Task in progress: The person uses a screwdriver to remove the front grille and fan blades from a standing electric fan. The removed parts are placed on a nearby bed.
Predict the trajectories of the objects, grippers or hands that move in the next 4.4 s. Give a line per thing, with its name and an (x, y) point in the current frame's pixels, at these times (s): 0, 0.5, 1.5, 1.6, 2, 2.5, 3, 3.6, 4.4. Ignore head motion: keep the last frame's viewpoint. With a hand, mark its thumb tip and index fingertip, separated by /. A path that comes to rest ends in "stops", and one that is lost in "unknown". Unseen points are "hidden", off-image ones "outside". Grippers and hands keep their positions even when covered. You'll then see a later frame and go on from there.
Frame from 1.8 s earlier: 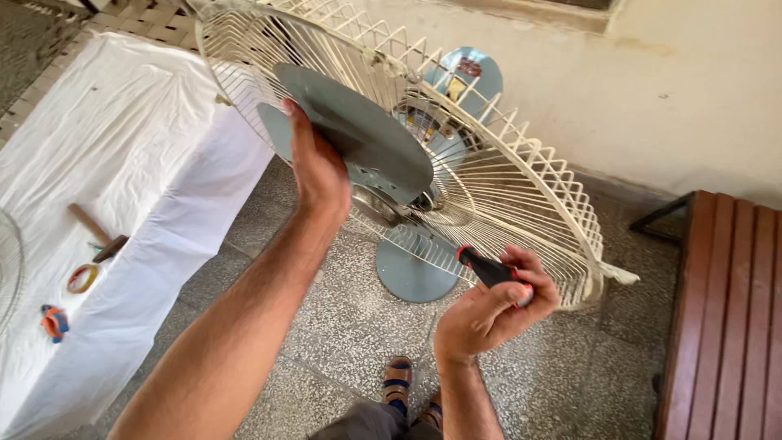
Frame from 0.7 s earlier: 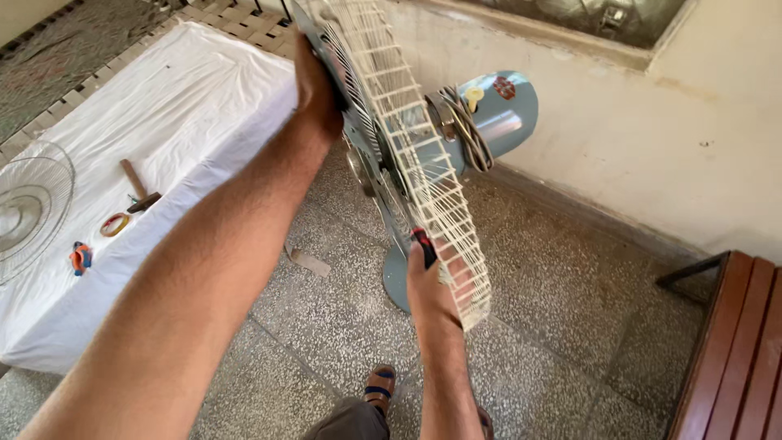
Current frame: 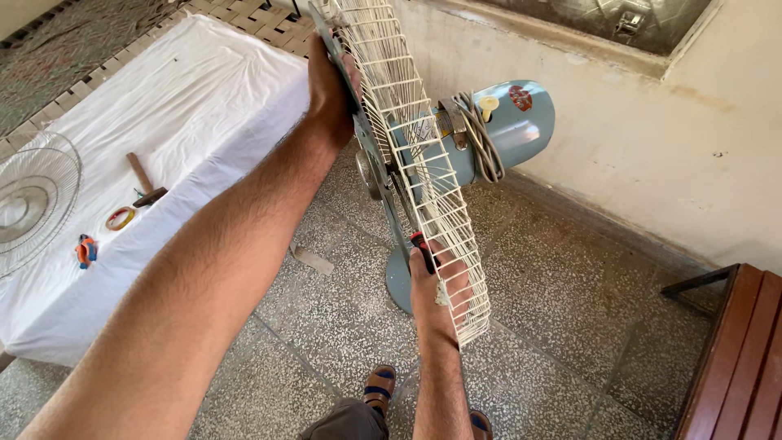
blue-grey three-blade fan propeller: (376, 169) (370, 169) (375, 184) (378, 184) (377, 189) (376, 192) (372, 184) stops
left hand: (314, 36)/(341, 61) (310, 72)/(327, 80) (331, 101)/(363, 123) (328, 105)/(358, 107) (316, 104)/(354, 111) (319, 116)/(348, 140) (348, 139)/(369, 168) (349, 158)/(371, 174) (348, 157)/(370, 175)
right hand: (415, 253)/(434, 245) (413, 249)/(424, 248) (410, 252)/(411, 276) (406, 254)/(415, 265) (414, 258)/(429, 252) (417, 263)/(431, 258) (409, 254)/(418, 252) stops

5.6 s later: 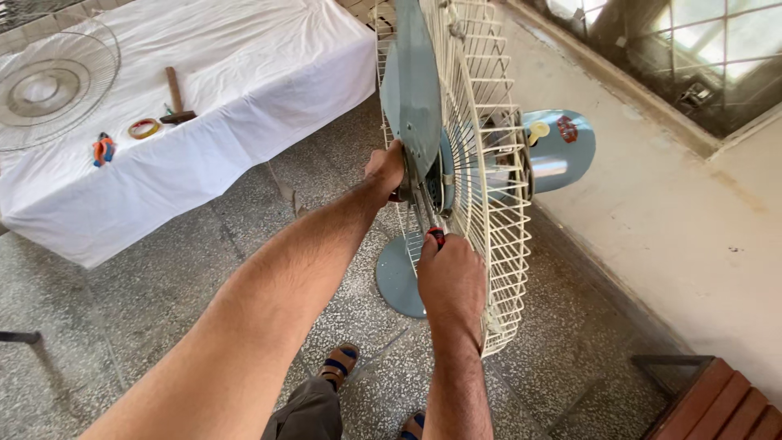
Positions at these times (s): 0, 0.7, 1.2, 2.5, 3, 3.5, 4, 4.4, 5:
red and black screwdriver: (435, 236) (446, 215) (359, 111) (464, 163) (471, 96) (487, 362) (477, 201) (490, 190) (500, 177)
blue-grey three-blade fan propeller: (413, 177) (422, 181) (400, 162) (455, 133) (440, 166) (421, 166) (436, 161) (459, 155) (471, 152)
left hand: (396, 141)/(408, 162) (409, 147)/(400, 137) (409, 131)/(439, 102) (427, 95)/(431, 90) (409, 82)/(415, 92) (379, 124)/(392, 124) (435, 125)/(460, 122) (435, 133)/(439, 127) (444, 127)/(439, 119)
right hand: (430, 239)/(437, 258) (435, 214)/(467, 204) (354, 106)/(392, 92) (445, 164)/(498, 165) (456, 98)/(502, 109) (476, 393)/(535, 438) (466, 196)/(507, 207) (475, 185)/(515, 200) (485, 170)/(526, 182)

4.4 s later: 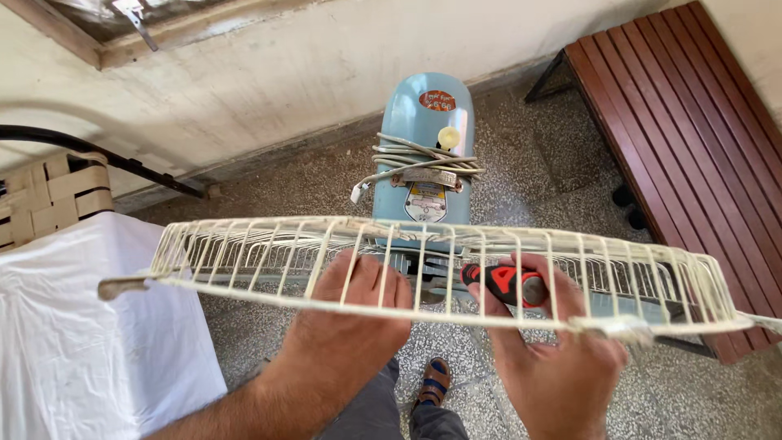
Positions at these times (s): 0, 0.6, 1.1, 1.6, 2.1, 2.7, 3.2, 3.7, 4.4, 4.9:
red and black screwdriver: (495, 281) (492, 270) (482, 286) (489, 275) (488, 274) (491, 265) (486, 263) (485, 266) (476, 247) hidden
blue-grey three-blade fan propeller: (422, 286) (425, 272) (423, 276) (423, 273) (423, 274) (422, 278) (420, 275) (426, 290) (428, 277) (416, 303)
left hand: (380, 303)/(377, 298) (381, 292)/(371, 297) (376, 289)/(366, 298) (380, 288)/(369, 292) (378, 290)/(367, 294) (369, 294)/(361, 299) (378, 280)/(367, 291) (364, 301)/(365, 299) (462, 249)/(441, 236) (371, 283)/(366, 285)
right hand: (483, 295)/(519, 261) (475, 281)/(510, 245) (480, 308)/(486, 266) (487, 295)/(504, 245) (484, 297)/(497, 248) (476, 280)/(506, 245) (478, 277)/(510, 244) (483, 264)/(492, 255) (468, 229)/(472, 229) (495, 304)/(510, 290)

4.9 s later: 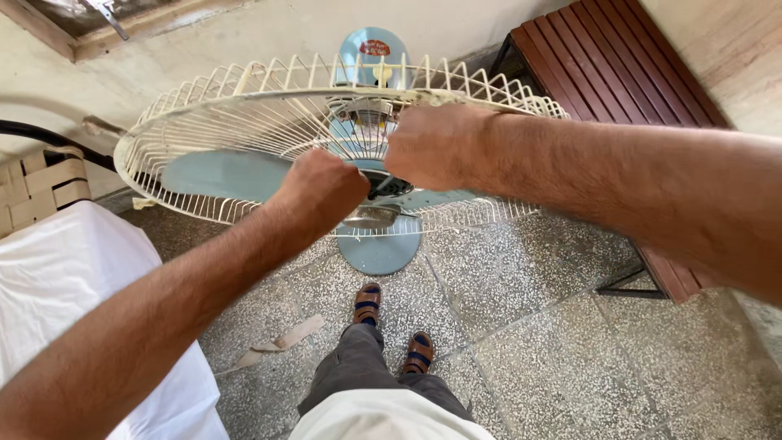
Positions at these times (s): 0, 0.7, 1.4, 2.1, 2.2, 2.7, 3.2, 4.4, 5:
left hand: (333, 192)/(329, 193) (343, 194)/(331, 204) (346, 195)/(332, 202) (340, 203)/(337, 204) (339, 202)/(334, 205) (343, 202)/(338, 208) (349, 202)/(339, 206) (344, 207)/(343, 207) (347, 206)/(352, 194)
right hand: (427, 176)/(438, 165) (420, 177)/(436, 167) (413, 172)/(424, 161) (405, 160)/(412, 148) (404, 160)/(415, 144) (384, 165)/(393, 159) (412, 166)/(421, 153) (421, 169)/(430, 163) (404, 164)/(414, 161)

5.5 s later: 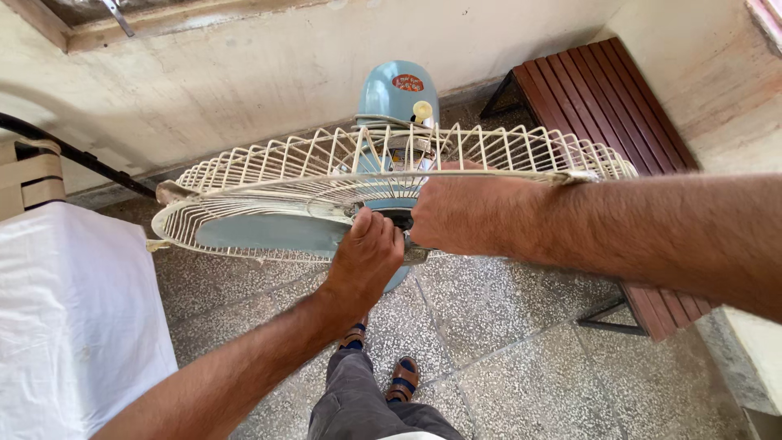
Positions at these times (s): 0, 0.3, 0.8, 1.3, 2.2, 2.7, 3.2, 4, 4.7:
blue-grey three-blade fan propeller: (408, 248) (409, 245) (411, 248) (414, 248) (421, 257) stops
left hand: (370, 254)/(378, 238) (379, 249)/(384, 240) (381, 247)/(385, 240) (387, 249)/(389, 244) (398, 254)/(399, 252) (395, 255)/(393, 258) (395, 257)/(393, 259) (390, 266)/(391, 264) (396, 254)/(396, 254)
right hand: (460, 229)/(473, 223) (459, 222)/(468, 213) (462, 220)/(466, 210) (463, 224)/(480, 214) (461, 238)/(467, 227) (455, 239)/(465, 223) (449, 237)/(448, 215) (444, 233)/(438, 208) (441, 227)/(458, 207)

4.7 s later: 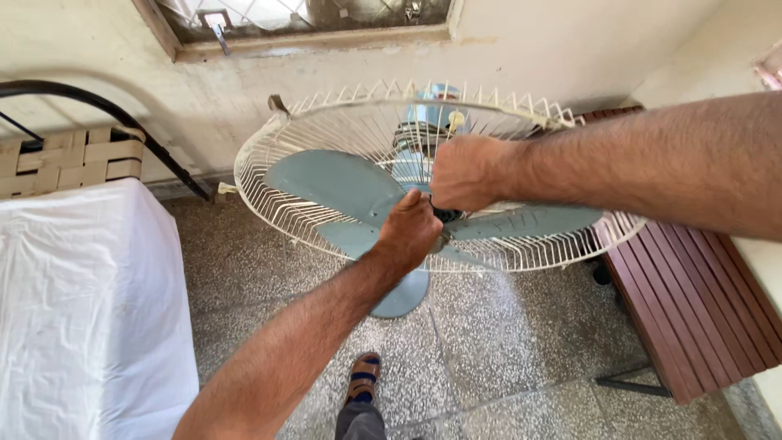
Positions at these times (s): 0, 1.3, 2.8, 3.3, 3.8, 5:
red and black screwdriver: hidden hidden (488, 200) (473, 197) (473, 191) (498, 252)
blue-grey three-blade fan propeller: (437, 233) (444, 231) (422, 218) (417, 214) (424, 201) (403, 219)
left hand: (416, 230)/(417, 230) (421, 235)/(423, 233) (363, 214)/(398, 190) (374, 218)/(386, 208) (378, 199)/(400, 180) (414, 255)/(404, 263)
right hand: (457, 193)/(472, 178) (441, 197)/(442, 180) (477, 215)/(491, 194) (468, 211)/(488, 182) (460, 202)/(487, 178) (482, 257)/(519, 234)

